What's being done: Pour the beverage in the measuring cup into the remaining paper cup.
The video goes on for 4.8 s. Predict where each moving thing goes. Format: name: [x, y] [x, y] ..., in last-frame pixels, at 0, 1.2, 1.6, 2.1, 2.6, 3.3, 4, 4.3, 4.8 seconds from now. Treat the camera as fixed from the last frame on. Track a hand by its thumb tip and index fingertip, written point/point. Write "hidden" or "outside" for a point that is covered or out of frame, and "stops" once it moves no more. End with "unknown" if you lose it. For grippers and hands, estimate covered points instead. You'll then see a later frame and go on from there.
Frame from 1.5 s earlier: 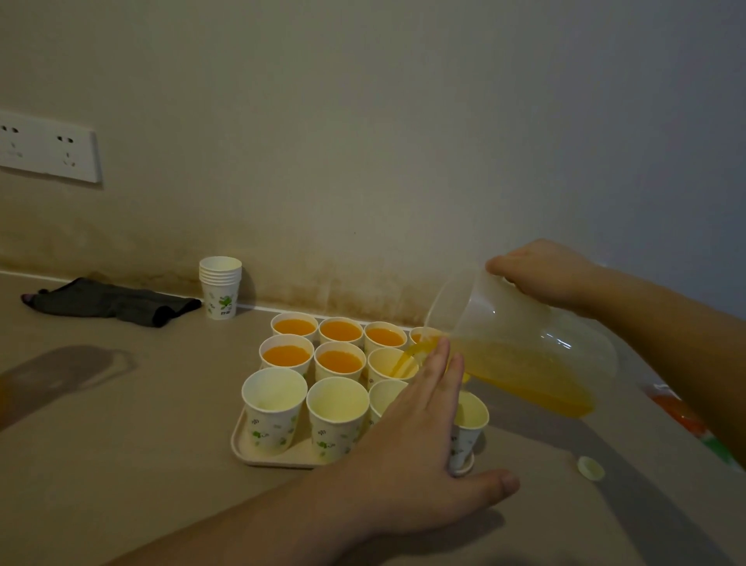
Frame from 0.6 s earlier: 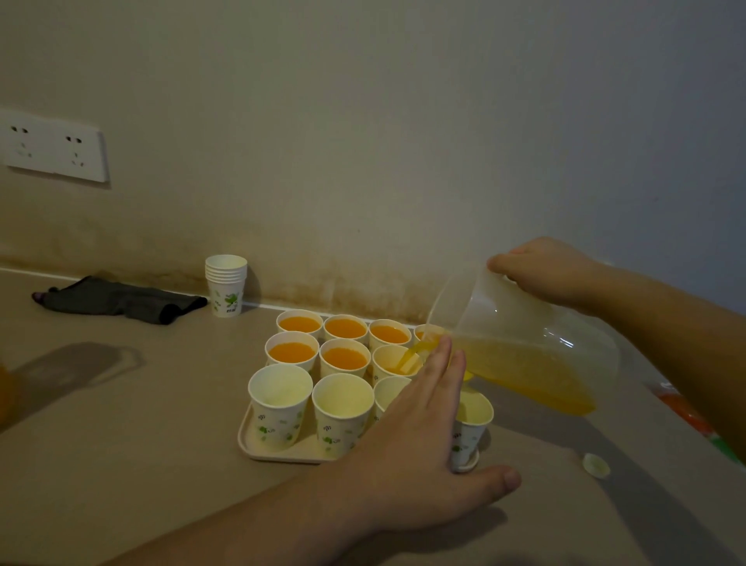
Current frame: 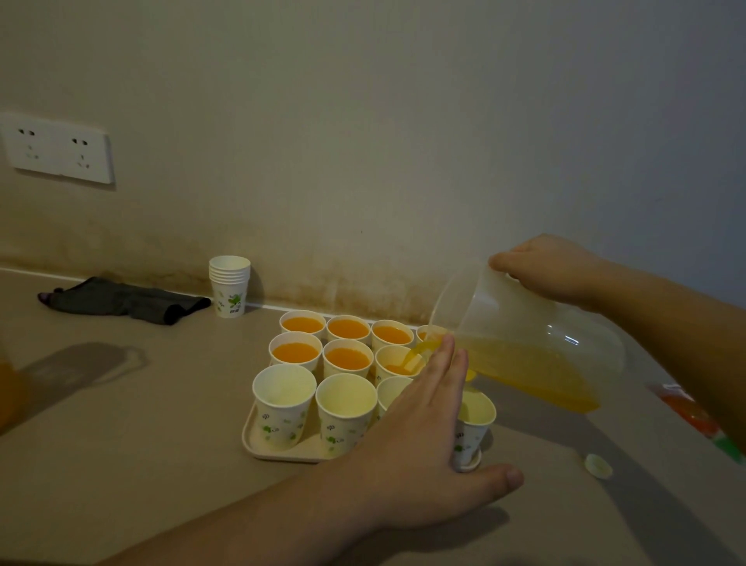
translucent plastic measuring cup: [527, 340] [528, 339] [520, 339] [547, 340] [570, 351] [580, 353] [581, 353] [581, 354] [578, 348]
left hand: [524, 473]/[473, 334] [524, 477]/[472, 334] [525, 465]/[473, 325] [562, 461]/[508, 321] [569, 474]/[513, 339] [574, 487]/[517, 352] [574, 492]/[517, 356] stops
right hand: [493, 260]/[514, 280] [493, 259]/[515, 280] [502, 259]/[519, 281] [537, 256]/[553, 282] [541, 269]/[560, 297] [537, 272]/[553, 299] [535, 274]/[552, 299] [533, 272]/[550, 299] [527, 270]/[541, 291]

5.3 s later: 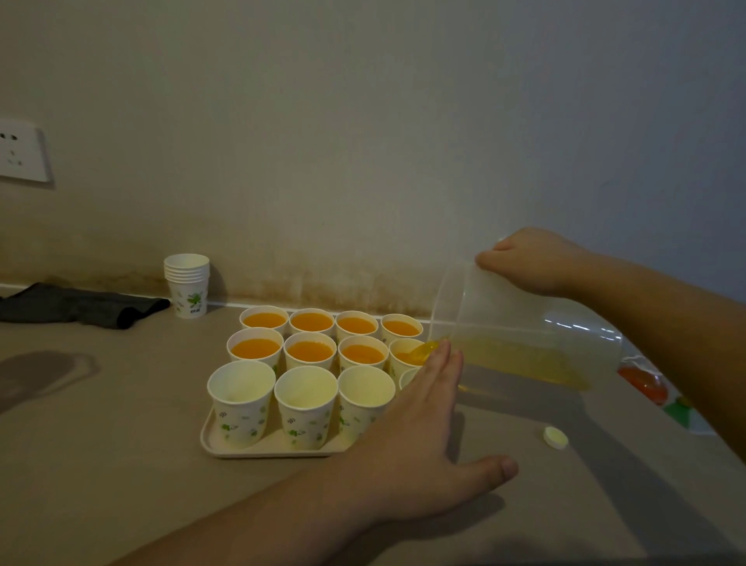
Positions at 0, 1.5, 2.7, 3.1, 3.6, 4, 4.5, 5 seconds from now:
translucent plastic measuring cup: [525, 323] [562, 360] [563, 366] [562, 363] [556, 358] [550, 354] [540, 346] [522, 343]
left hand: [518, 465]/[468, 337] [565, 543]/[499, 371] outside/[495, 390] outside/[494, 392] outside/[490, 386] outside/[489, 388] [552, 565]/[485, 387] outside/[475, 388]
right hand: [479, 252]/[496, 275] [514, 273]/[536, 306] [500, 277]/[520, 302] [498, 278]/[528, 310] [492, 274]/[515, 302] [486, 273]/[506, 299] [478, 268]/[494, 287] [459, 272]/[489, 299]

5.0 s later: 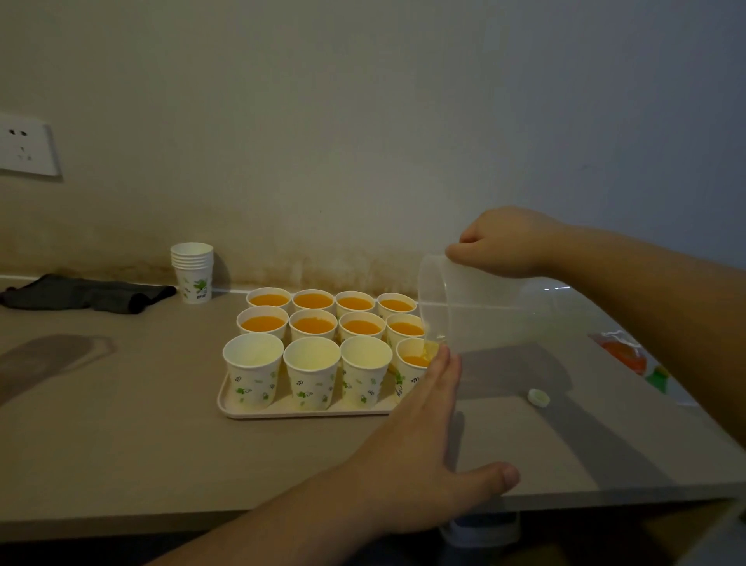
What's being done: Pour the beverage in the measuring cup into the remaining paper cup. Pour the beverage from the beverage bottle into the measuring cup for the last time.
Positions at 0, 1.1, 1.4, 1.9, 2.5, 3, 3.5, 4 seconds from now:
translucent plastic measuring cup: [501, 301] [481, 288] [501, 283] [454, 205] [62, 239] [27, 340] [56, 335] [61, 335]
left hand: [518, 476]/[461, 340] [513, 463]/[469, 335] [507, 437]/[456, 315] [419, 228]/[374, 106] outside outside outside outside
right hand: [447, 244]/[473, 268] [426, 249]/[466, 262] [446, 234]/[484, 255] [479, 87]/[478, 128] [149, 144]/[159, 186] [109, 256]/[103, 293] [134, 260]/[116, 294] [134, 261]/[121, 296]

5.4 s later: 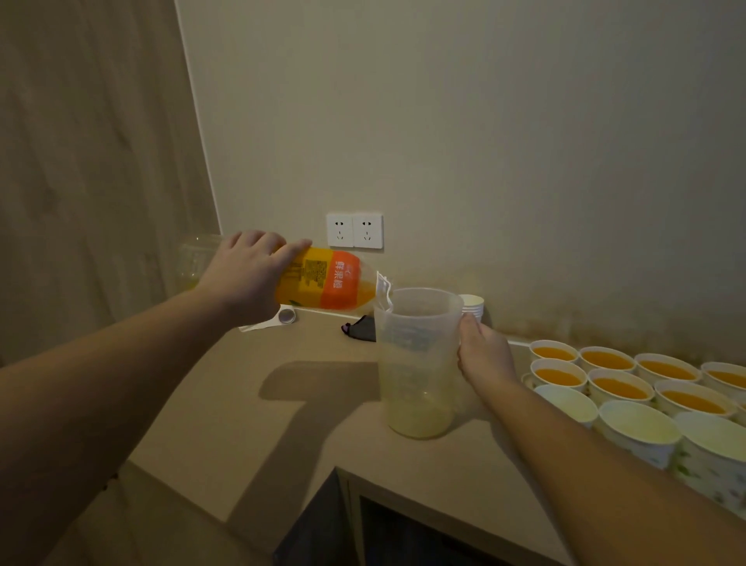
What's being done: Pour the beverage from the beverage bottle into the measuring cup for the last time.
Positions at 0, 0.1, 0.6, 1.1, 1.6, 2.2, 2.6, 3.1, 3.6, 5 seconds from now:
orange juice bottle: [283, 274] [284, 273] [285, 269] [286, 268] [286, 268] [286, 266] [288, 265] [287, 265] [288, 261] [289, 252]
left hand: [295, 307]/[307, 234] [293, 304]/[308, 231] [290, 300]/[311, 231] [287, 299]/[310, 232] [288, 299]/[311, 232] [286, 295]/[311, 230] [289, 294]/[313, 230] [287, 293]/[313, 228] [284, 291]/[315, 228] [288, 282]/[323, 221]

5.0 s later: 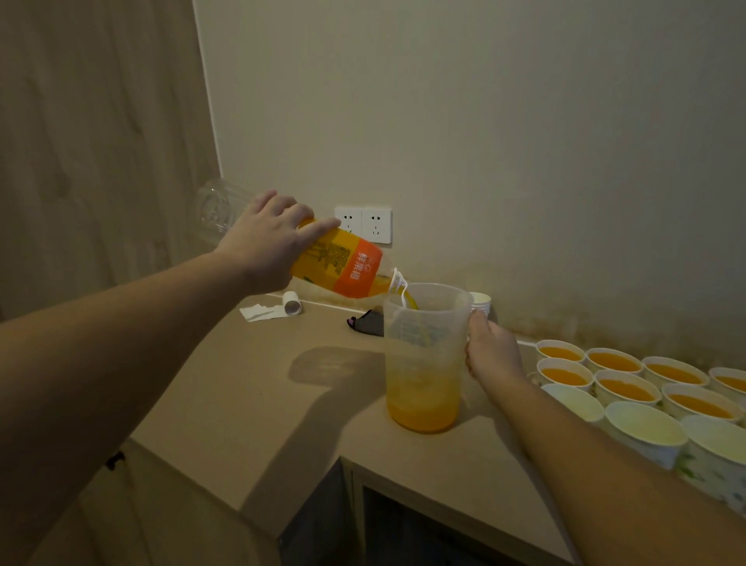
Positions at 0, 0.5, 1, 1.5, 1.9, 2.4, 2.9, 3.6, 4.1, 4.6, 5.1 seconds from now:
orange juice bottle: [300, 244] [302, 241] [303, 237] [305, 233] [305, 230] [307, 229] [310, 226] [320, 215] [337, 204] [345, 199] [337, 206]
left hand: [298, 273]/[335, 214] [299, 269]/[338, 212] [301, 261]/[344, 210] [300, 257]/[347, 210] [303, 254]/[349, 209] [302, 251]/[351, 207] [304, 249]/[354, 207] [312, 239]/[368, 203] [325, 230]/[387, 200] [333, 223]/[397, 199] [329, 233]/[390, 203]

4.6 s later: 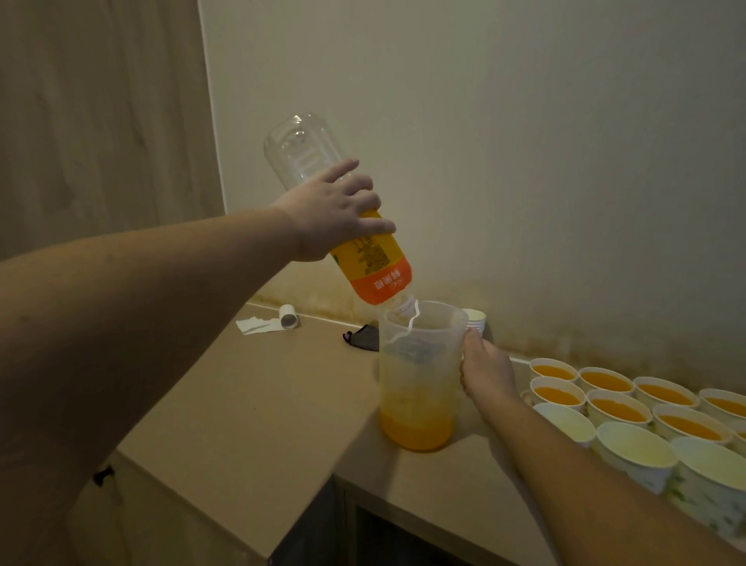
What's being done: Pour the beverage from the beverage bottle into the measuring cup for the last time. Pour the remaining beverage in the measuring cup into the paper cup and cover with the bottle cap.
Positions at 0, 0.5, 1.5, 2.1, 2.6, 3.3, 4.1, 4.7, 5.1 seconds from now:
translucent plastic measuring cup: [420, 375] [420, 375] [420, 375] [419, 374] [420, 373] [491, 309] outside outside outside
orange juice bottle: [343, 217] [335, 223] [332, 283] [317, 332] [324, 329] stops
left hand: [331, 241]/[394, 219] [326, 249]/[387, 222] [333, 311]/[329, 240] [336, 347]/[292, 315] [342, 356]/[303, 312] [500, 337]/[483, 254] outside outside outside
right hand: [474, 328]/[456, 350] [474, 328]/[456, 350] [473, 331]/[457, 351] [473, 327]/[454, 351] [471, 327]/[453, 352] [555, 247]/[565, 280] outside outside outside

